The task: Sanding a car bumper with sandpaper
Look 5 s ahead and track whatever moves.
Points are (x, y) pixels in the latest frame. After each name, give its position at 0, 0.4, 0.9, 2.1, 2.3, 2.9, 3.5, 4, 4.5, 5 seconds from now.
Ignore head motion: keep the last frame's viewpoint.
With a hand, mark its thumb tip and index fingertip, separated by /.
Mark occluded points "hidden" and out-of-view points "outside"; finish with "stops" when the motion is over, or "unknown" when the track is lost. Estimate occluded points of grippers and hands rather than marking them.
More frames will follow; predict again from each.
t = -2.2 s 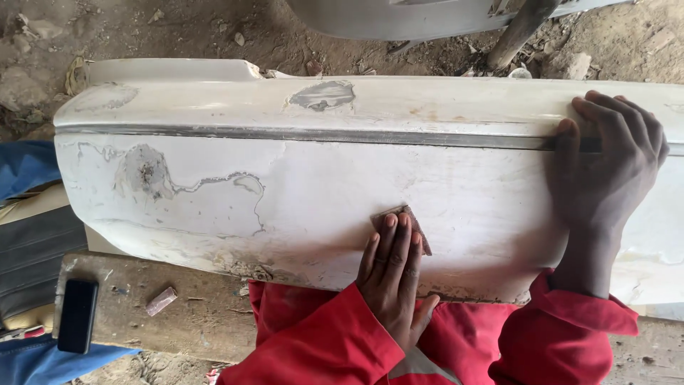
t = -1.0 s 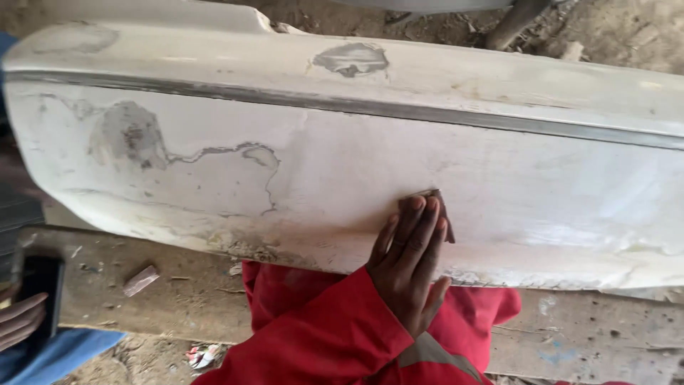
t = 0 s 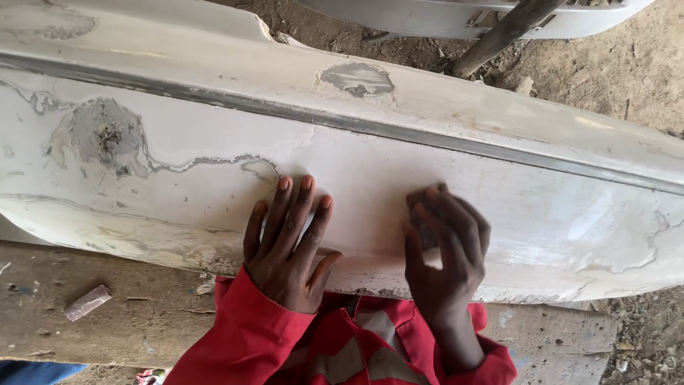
small brown piece of sandpaper: (427, 216) (422, 212) (431, 182) (364, 219) (378, 202) (419, 152) (390, 152) (419, 169) (448, 171) (464, 178)
left hand: (340, 249)/(327, 200) (338, 243)/(327, 199) (337, 239)/(328, 199) (320, 239)/(327, 199) (318, 242)/(329, 199) (322, 240)/(328, 198) (321, 244)/(300, 191) stops
right hand: (414, 218)/(418, 210) (407, 212)/(410, 218) (425, 181)/(423, 191) (362, 215)/(359, 232) (369, 200)/(370, 227) (412, 145)/(410, 157) (389, 146)/(379, 163) (420, 165)/(408, 190) (450, 173)/(436, 186) (456, 175)/(447, 186)

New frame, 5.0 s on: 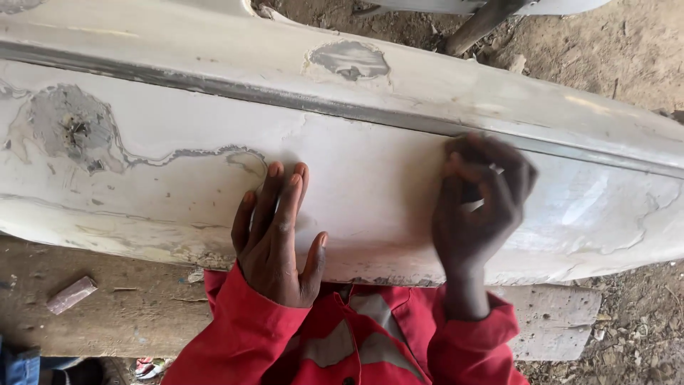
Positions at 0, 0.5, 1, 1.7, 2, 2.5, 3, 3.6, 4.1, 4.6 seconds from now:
small brown piece of sandpaper: (465, 164) (487, 173) (487, 163) (402, 206) (483, 158) (440, 166) (373, 213) (360, 192) (338, 205) (352, 204)
right hand: (457, 161)/(448, 173) (474, 165)/(470, 175) (476, 157)/(473, 166) (395, 208)/(394, 234) (479, 154)/(471, 159) (436, 161)/(429, 178) (370, 211)/(364, 242) (351, 192)/(351, 220) (326, 212)/(325, 221) (343, 203)/(342, 225)

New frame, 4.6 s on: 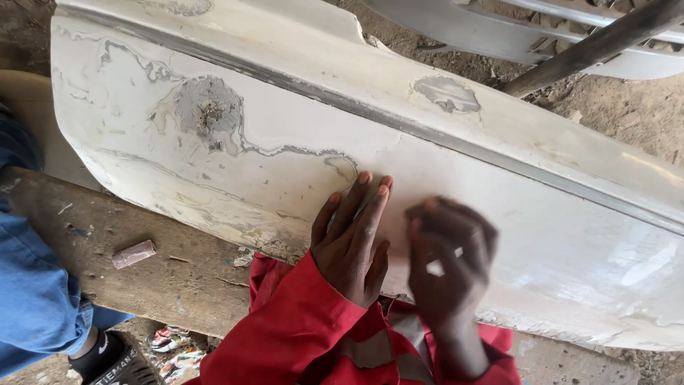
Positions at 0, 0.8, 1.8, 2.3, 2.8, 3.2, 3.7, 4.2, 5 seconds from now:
small brown piece of sandpaper: (425, 220) (444, 220) (535, 202) (521, 215) (535, 233) (544, 220) (578, 219) (497, 218) (560, 194)
left hand: (381, 239)/(384, 192) (382, 240)/(384, 192) (380, 238)/(384, 191) (379, 239)/(382, 193) (351, 252)/(343, 204) (356, 234)/(352, 186) (346, 248)/(343, 209) (347, 249)/(335, 204) (347, 249)/(333, 205)
right hand: (416, 217)/(412, 238) (436, 219)/(430, 241) (522, 193)/(522, 207) (517, 210)/(506, 219) (523, 226)/(520, 234) (531, 213)/(530, 226) (584, 210)/(567, 228) (498, 209)/(487, 239) (546, 188)/(547, 197)

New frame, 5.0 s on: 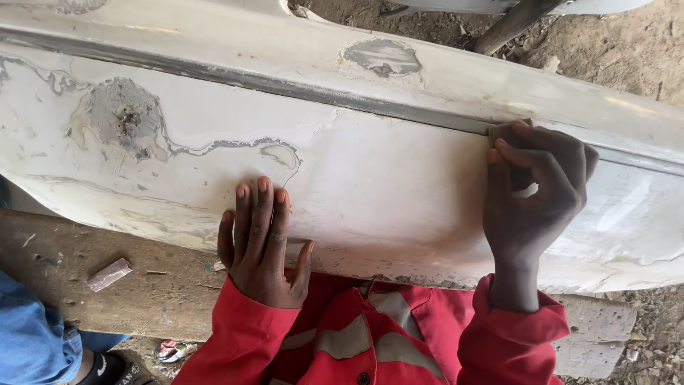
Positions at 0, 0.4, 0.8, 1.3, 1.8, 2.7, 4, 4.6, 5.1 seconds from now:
small brown piece of sandpaper: (511, 148) (390, 204) (471, 178) (521, 162) (526, 156) (417, 205) (422, 203) (419, 185) (436, 183)
left hand: (307, 238)/(282, 195) (308, 241)/(281, 196) (307, 240)/(280, 196) (306, 239)/(280, 196) (306, 240)/(281, 197) (316, 230)/(285, 182) (371, 230)/(334, 173) stops
right hand: (497, 144)/(498, 153) (382, 207)/(380, 226) (471, 170)/(460, 200) (514, 161)/(504, 168) (513, 148)/(510, 157) (409, 210)/(405, 225) (413, 206)/(412, 220) (405, 183)/(410, 206) (426, 185)/(423, 196)

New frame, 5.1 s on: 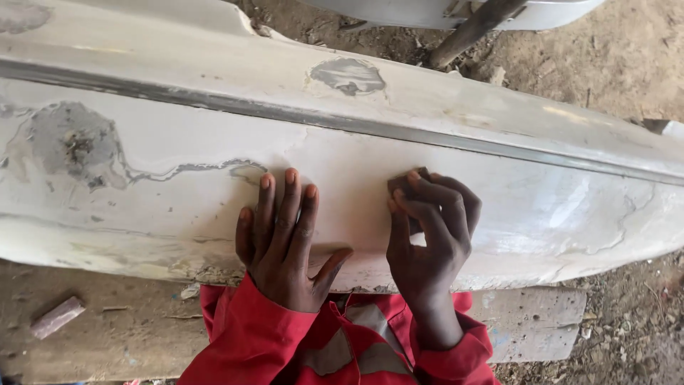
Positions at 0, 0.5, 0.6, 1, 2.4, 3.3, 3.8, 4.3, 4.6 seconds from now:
small brown piece of sandpaper: (409, 191) (417, 166) (468, 168) (400, 156) (546, 177) (475, 173) (484, 207) (501, 198) (538, 180)
right hand: (400, 194)/(398, 204) (411, 167)/(406, 168) (462, 167)/(454, 165) (391, 156)/(389, 160) (537, 166)/(533, 170) (463, 176)/(462, 177) (473, 211)/(472, 209) (496, 196)/(486, 214) (534, 177)/(523, 186)

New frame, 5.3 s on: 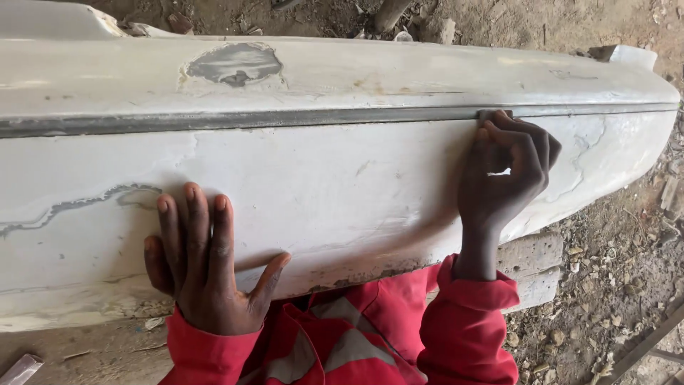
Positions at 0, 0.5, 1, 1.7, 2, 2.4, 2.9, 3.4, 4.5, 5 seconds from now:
small brown piece of sandpaper: (495, 130) (490, 132) (469, 142) (455, 145) (373, 219) (454, 148) (430, 157) (378, 189) (330, 204) (372, 178)
right hand: (486, 129)/(482, 134) (484, 124)/(478, 137) (463, 137)/(453, 153) (447, 147)/(444, 154) (367, 224)/(362, 235) (442, 147)/(441, 155) (421, 156)/(414, 167) (370, 194)/(367, 206) (323, 219)/(321, 237) (359, 184)/(355, 190)

